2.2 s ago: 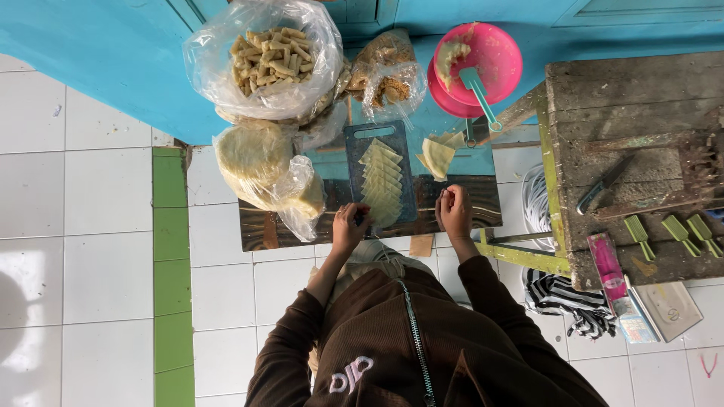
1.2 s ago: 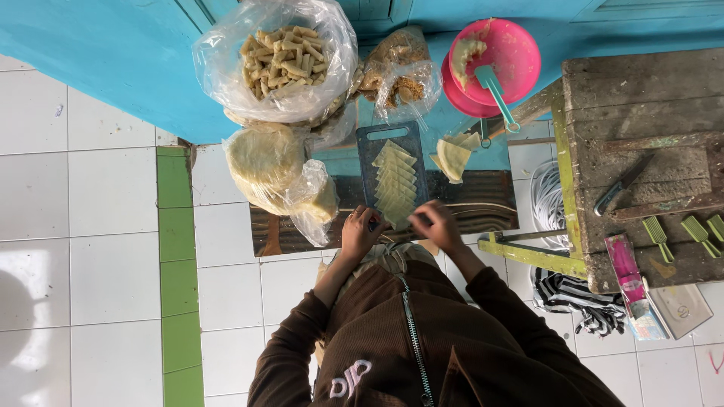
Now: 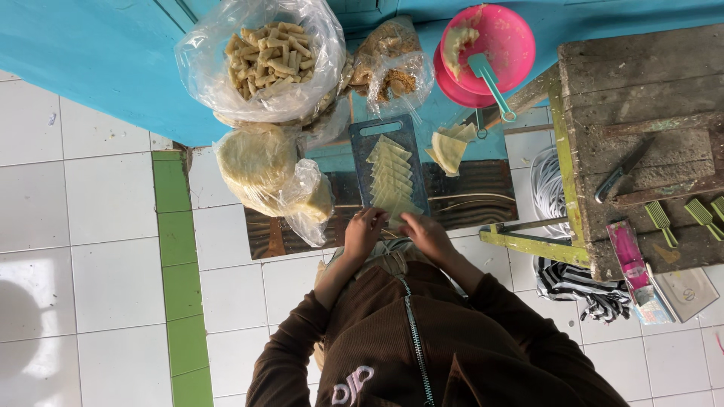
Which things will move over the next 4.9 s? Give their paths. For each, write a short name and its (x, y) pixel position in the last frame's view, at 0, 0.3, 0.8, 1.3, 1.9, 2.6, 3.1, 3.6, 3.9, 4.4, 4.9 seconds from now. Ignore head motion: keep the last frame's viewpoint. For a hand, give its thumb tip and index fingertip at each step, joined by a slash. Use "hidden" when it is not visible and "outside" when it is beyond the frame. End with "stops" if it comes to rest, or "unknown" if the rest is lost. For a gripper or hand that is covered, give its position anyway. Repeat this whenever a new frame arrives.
thick stack of pastry wrappers: (447, 153) (447, 153) (448, 152) (457, 151) (479, 181) stops
small folded wrapper scrap: hidden hidden hidden hidden hidden hidden (464, 134) (461, 134) (472, 143) (474, 150) (474, 150)
right hand: (401, 228)/(402, 215) (455, 176)/(456, 172) (444, 146)/(464, 134) (460, 151)/(473, 144) (466, 146)/(468, 136) (457, 140)/(464, 132) (464, 172)/(460, 166) (466, 137)/(471, 132) (482, 127)/(476, 132) (484, 148)/(490, 137) (455, 167)/(457, 165)

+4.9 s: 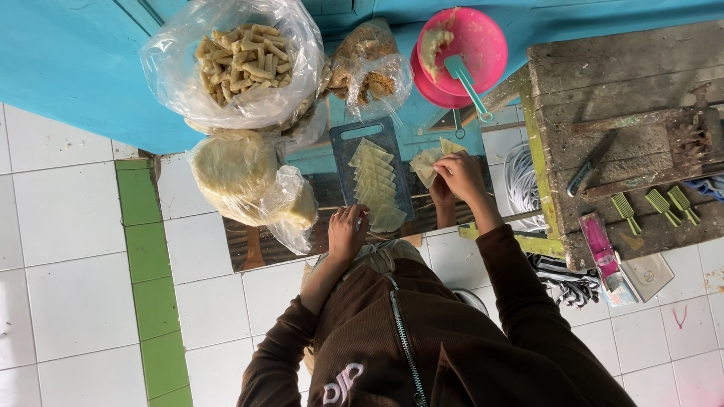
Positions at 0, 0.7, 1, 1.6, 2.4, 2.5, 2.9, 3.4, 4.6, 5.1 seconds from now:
thin pale pastry wrapper: (387, 217) (387, 217) (387, 217) (387, 217) (379, 217) (378, 217) (379, 217) (384, 216) (364, 187) (348, 152)
torn pastry wrapper sheet: (425, 166) (409, 184) (402, 184) (454, 176) (442, 162) stops
left hand: (367, 217)/(365, 211) (395, 181)/(400, 183) (392, 186)/(396, 189) (426, 167)/(416, 151) (377, 229)/(365, 220) (377, 228)/(366, 220) (377, 227)/(369, 223) (386, 227)/(374, 217) (356, 191)/(347, 183) (345, 157)/(332, 147)
right hand: (434, 167)/(435, 165) (424, 171)/(416, 177) (412, 180)/(410, 173) (469, 172)/(470, 163) (385, 226)/(386, 209) (384, 225)/(385, 209) (385, 225)/(387, 209) (389, 224)/(395, 207) (370, 189)/(376, 161) (362, 148)/(362, 122)

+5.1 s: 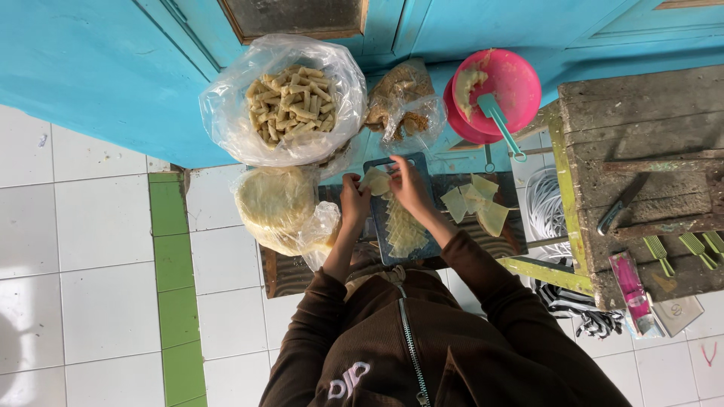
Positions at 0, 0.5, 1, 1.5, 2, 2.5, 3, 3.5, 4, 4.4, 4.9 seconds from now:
clear plastic spoon: (420, 145) (421, 141) (417, 140) (422, 146) (396, 181) (397, 179) (418, 148) stops
left hand: (370, 182)/(358, 171) (372, 182)/(361, 176) (373, 182)/(361, 176) (374, 185)/(360, 174) (375, 184)/(360, 171) (375, 184)/(361, 169) (376, 186)/(364, 172) (375, 190)/(373, 179) (375, 182)/(374, 180) (373, 175)/(370, 174) (379, 182)/(378, 178)
right hand: (388, 175)/(390, 150) (424, 146)/(432, 143) (421, 141)/(423, 137) (432, 151)/(432, 149) (410, 185)/(409, 181) (417, 183)/(416, 176) (404, 151)/(414, 141) (386, 171)/(390, 167) (388, 185)/(384, 176) (380, 175)/(381, 169) (383, 181)/(379, 177)

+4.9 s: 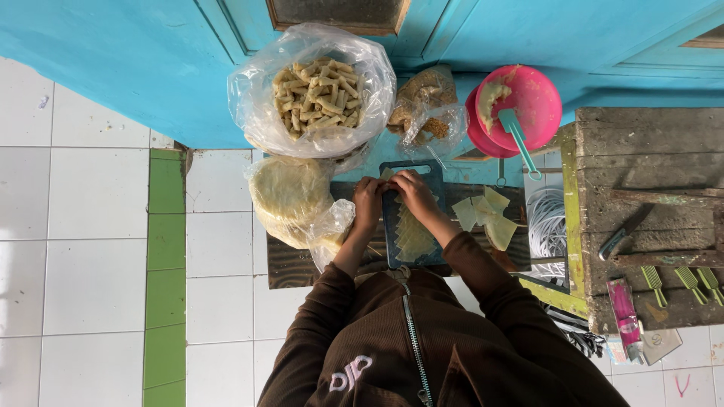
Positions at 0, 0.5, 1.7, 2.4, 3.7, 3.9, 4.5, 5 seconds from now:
dark blue cutting board: (413, 214) (413, 214) (413, 214) (418, 220) (402, 201) (404, 193) stops
clear plastic spoon: (436, 157) (436, 157) (436, 157) (436, 157) (436, 157) (436, 152) (437, 140) (451, 137)
thin pale pastry wrapper: (387, 179) (389, 182) (391, 189) (447, 118) hidden hidden hidden hidden
left hand: (387, 184)/(386, 180) (388, 184)/(383, 182) (384, 180)/(376, 171) (399, 224)/(379, 192) (373, 193)/(368, 181) (377, 187)/(372, 178) (388, 220)/(378, 211) (387, 223)/(375, 214)
right hand: (392, 184)/(388, 179) (388, 186)/(395, 179) (393, 173)/(399, 169) (459, 138)/(465, 130) (430, 196)/(438, 171) (431, 185)/(442, 161) (434, 140)/(443, 136) (453, 138)/(458, 134)

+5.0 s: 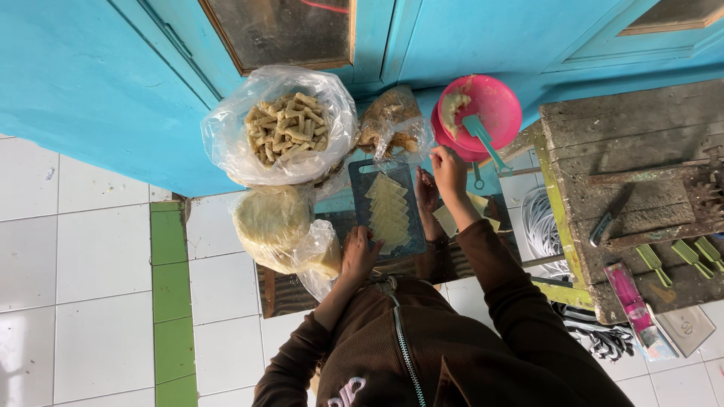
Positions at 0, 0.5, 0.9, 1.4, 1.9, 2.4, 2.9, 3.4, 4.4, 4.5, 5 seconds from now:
clear plastic spoon: (421, 148) (414, 152) (417, 179) (403, 243) (401, 243) (402, 244) (404, 244) (409, 244) hidden hidden hidden
left hand: (381, 242)/(369, 235) (379, 239)/(368, 233) (381, 248)/(370, 240) (379, 247)/(368, 241) (384, 245)/(368, 235) (387, 244)/(370, 233) (389, 248)/(371, 233) (386, 253)/(371, 235) stops
right hand: (430, 150)/(434, 146) (425, 147)/(424, 143) (433, 181)/(431, 179) (422, 246)/(418, 241) (419, 243)/(415, 237) (420, 245)/(416, 239) (423, 247)/(419, 241) (430, 242)/(426, 236) (480, 192)/(482, 187) (468, 212)/(473, 201) (453, 212)/(458, 205)

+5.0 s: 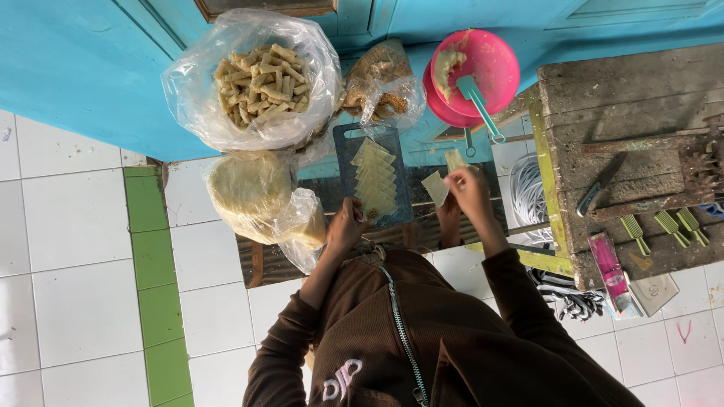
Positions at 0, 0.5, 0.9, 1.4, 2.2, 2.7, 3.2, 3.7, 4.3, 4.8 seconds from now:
translucent pastry wrapper piece: (436, 188) (424, 201) (396, 211) (421, 208) (427, 195) stops
left hand: (371, 224)/(358, 204) (381, 210)/(369, 198) (395, 200)/(398, 201) (379, 193)/(380, 193) (396, 206)/(396, 193) (370, 219)/(363, 204) (366, 221)/(356, 214) (371, 226)/(365, 212) (369, 213)/(367, 210) (372, 221)/(371, 216)
right hand: (442, 179)/(448, 172) (430, 193)/(426, 191) (404, 207)/(401, 207) (433, 202)/(429, 198) (404, 210)/(399, 205) (383, 212)/(384, 203) (389, 210)/(398, 203) (386, 215)/(389, 205) (382, 228)/(381, 214) (385, 216)/(387, 209)

